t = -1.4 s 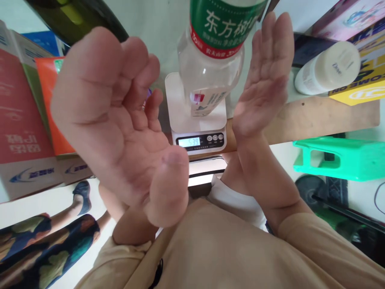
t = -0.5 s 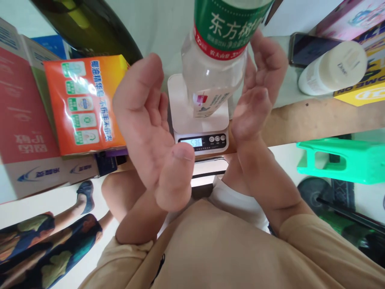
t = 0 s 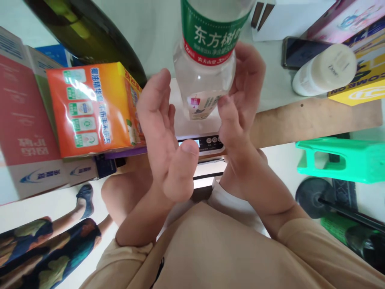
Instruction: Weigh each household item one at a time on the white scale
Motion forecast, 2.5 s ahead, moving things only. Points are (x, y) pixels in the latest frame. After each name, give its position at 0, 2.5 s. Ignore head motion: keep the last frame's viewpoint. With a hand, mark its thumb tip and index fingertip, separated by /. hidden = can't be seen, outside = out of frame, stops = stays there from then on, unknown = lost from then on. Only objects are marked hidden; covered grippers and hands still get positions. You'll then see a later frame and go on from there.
right hand: (222, 107)/(228, 50) (271, 2)/(247, 3)

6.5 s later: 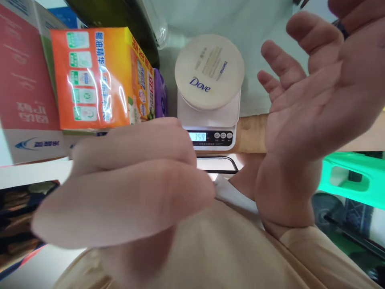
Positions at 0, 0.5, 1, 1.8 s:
cream Dove jar: (209, 75) (209, 75) (203, 85) (187, 18)
right hand: (336, 44)/(318, 7) (235, 90)/(239, 34) (191, 120)/(195, 48) (181, 48)/outside

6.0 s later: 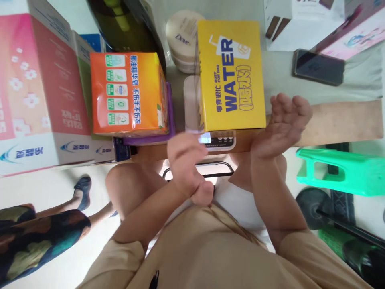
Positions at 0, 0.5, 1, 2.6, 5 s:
left hand: (210, 194)/(208, 154) (250, 210)/(222, 195) (262, 192)/(235, 188) (217, 174)/(215, 150) (237, 212)/(233, 184)
right hand: (302, 125)/(288, 102) (294, 123)/(282, 105) (290, 123)/(279, 105) (270, 115)/(270, 101) unknown

